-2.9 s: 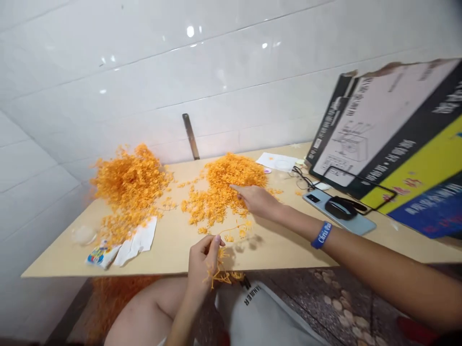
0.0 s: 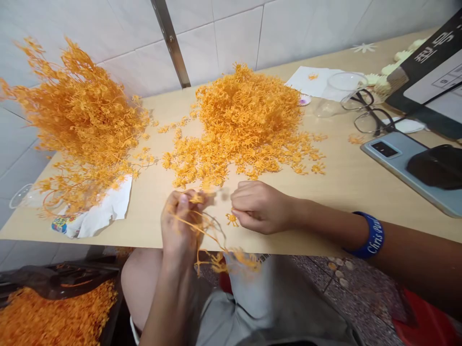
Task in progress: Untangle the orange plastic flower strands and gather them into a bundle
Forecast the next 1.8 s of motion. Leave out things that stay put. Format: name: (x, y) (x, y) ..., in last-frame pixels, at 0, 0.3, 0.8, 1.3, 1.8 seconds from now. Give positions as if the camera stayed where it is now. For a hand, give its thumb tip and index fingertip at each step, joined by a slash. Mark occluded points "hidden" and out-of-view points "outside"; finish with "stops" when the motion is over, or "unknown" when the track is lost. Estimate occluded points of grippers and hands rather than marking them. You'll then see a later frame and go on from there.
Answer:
orange plastic flower strand: (211, 234) (219, 231) (217, 228) (224, 232) outside
left hand: (196, 196)/(199, 206) (198, 194)/(201, 198) (193, 193)/(201, 197) (216, 208)/(223, 205) (205, 340)/(203, 276)
right hand: (232, 210)/(249, 221) (238, 184)/(221, 181) (240, 202)/(219, 202) (235, 222)/(223, 208) (247, 327)/(255, 336)

